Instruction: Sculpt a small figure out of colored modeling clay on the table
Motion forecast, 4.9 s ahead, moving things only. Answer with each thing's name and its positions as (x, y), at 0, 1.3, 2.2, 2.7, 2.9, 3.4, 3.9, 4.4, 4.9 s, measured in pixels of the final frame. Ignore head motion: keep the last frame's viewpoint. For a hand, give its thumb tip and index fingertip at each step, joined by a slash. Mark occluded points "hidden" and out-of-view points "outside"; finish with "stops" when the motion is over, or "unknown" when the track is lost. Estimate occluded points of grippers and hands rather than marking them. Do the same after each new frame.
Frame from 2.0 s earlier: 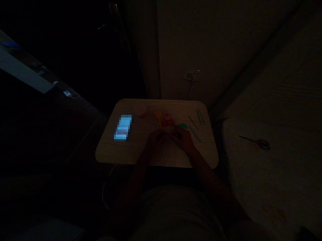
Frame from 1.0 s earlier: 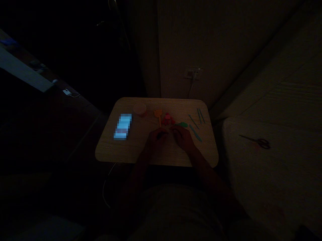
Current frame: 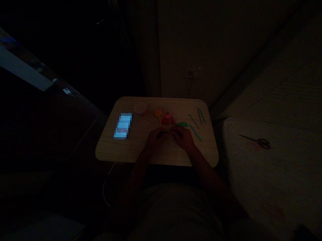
right hand: (171, 132)/(169, 131) (171, 133)/(170, 131) (173, 131)/(169, 131) (170, 132)/(170, 135) (173, 130)/(169, 133) (172, 132)/(169, 128) (170, 132)/(175, 137) (173, 130)/(171, 132) (170, 134)/(170, 131)

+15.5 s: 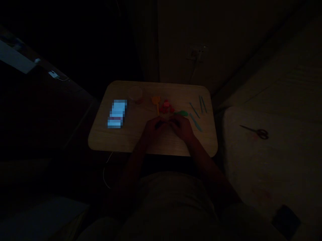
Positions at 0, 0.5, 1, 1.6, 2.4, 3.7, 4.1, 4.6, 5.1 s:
right hand: (168, 122)/(169, 122) (170, 120)/(169, 122) (174, 120)/(169, 119) (172, 119)/(171, 119) (173, 118)/(171, 118) (175, 118)/(171, 115) (175, 119)/(170, 115) (172, 118)/(173, 126) (168, 121)/(172, 124)

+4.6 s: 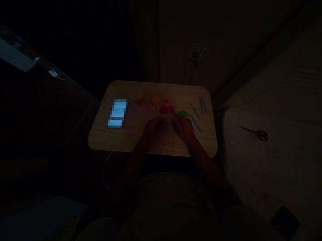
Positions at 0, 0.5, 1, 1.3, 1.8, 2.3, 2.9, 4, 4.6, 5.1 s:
right hand: (173, 118)/(173, 127) (169, 122)/(172, 124) (172, 120)/(170, 118) (174, 118)/(169, 117) (170, 121)/(171, 122) (170, 121)/(173, 123) (170, 122)/(171, 124) (169, 122)/(169, 119) (171, 122)/(168, 115) (170, 125)/(167, 122)

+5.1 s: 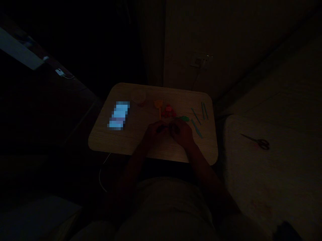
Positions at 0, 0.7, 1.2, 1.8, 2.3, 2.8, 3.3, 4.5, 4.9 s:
left hand: (168, 129)/(169, 128) (167, 129)/(168, 128) (166, 128)/(164, 124) (167, 127)/(166, 126) (171, 130)/(169, 128) (169, 130)/(166, 134) (166, 129)/(165, 133) stops
right hand: (171, 129)/(168, 127) (173, 130)/(169, 123) (178, 125)/(177, 121) (166, 133)/(166, 124) (168, 129)/(167, 126) (169, 129)/(168, 129) (180, 121)/(180, 121) (180, 121)/(178, 118) (178, 123)/(176, 119)

